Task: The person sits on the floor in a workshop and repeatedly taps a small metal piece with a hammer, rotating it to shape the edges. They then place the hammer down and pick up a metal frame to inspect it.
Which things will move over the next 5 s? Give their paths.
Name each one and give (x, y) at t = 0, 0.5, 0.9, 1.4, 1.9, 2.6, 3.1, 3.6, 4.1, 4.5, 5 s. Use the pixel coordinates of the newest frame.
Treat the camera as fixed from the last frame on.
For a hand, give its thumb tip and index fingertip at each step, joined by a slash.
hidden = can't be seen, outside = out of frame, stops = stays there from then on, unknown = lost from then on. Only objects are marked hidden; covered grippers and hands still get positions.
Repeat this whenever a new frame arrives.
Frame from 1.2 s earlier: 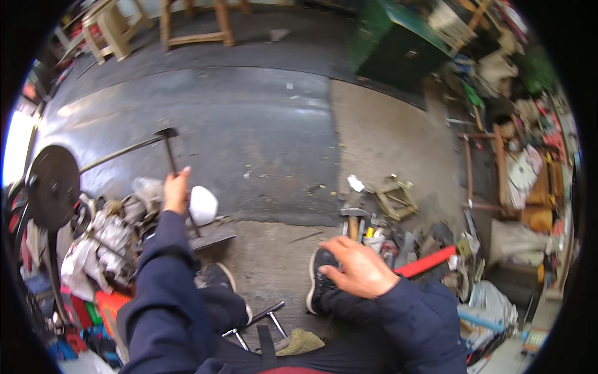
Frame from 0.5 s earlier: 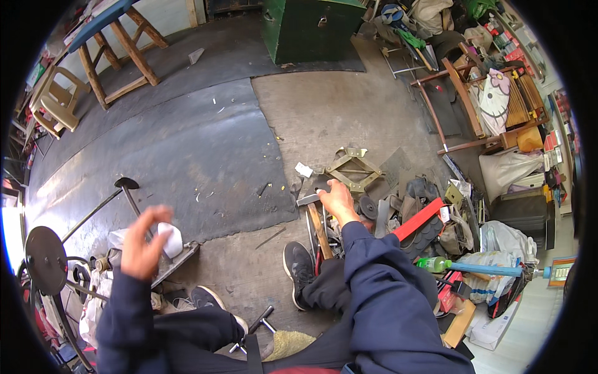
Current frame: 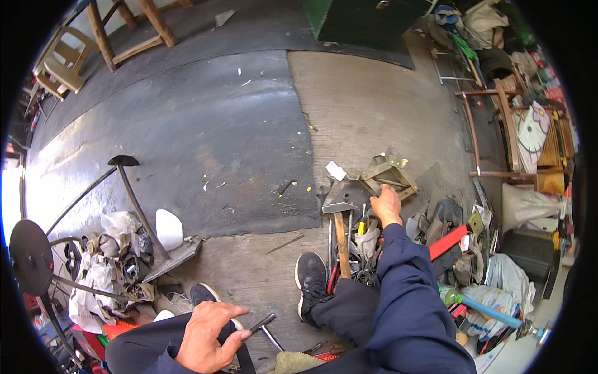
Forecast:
brass-colored metal scissor jack frame: (389, 178) (367, 176) (285, 224) (227, 312) (213, 292) (249, 299) (177, 276) (165, 272) (185, 294) (170, 278) (165, 282)
left hand: (251, 337)/(247, 313) (258, 346)/(255, 322) (215, 300)/(249, 292) (241, 332)/(267, 319) (239, 346)/(217, 296) (222, 307)/(228, 273) (171, 294)/(172, 278) (159, 296)/(159, 280) (172, 320)/(174, 284) (157, 312)/(156, 287) (156, 308)/(165, 284)
right hand: (373, 198)/(384, 185) (376, 191)/(379, 181) (330, 229)/(313, 225) (271, 337)/(237, 339) (263, 328)/(269, 248) (262, 316)/(274, 281) (239, 368)/(234, 311) (252, 332)/(273, 318) (272, 371)/(274, 360) (251, 332)/(255, 319) (249, 341)/(255, 327)

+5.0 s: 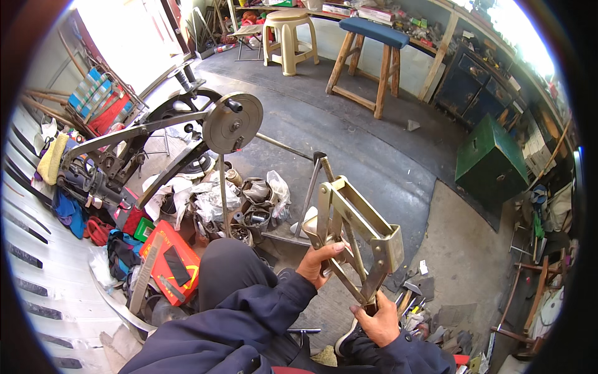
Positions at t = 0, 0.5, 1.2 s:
brass-colored metal scissor jack frame: (353, 238) (357, 243) (380, 284)
left hand: (337, 245)/(348, 240) (342, 249)/(348, 238) (361, 291)/(364, 254)
right hand: (354, 307)/(363, 302) (352, 309)/(361, 298) (347, 319)/(352, 309)

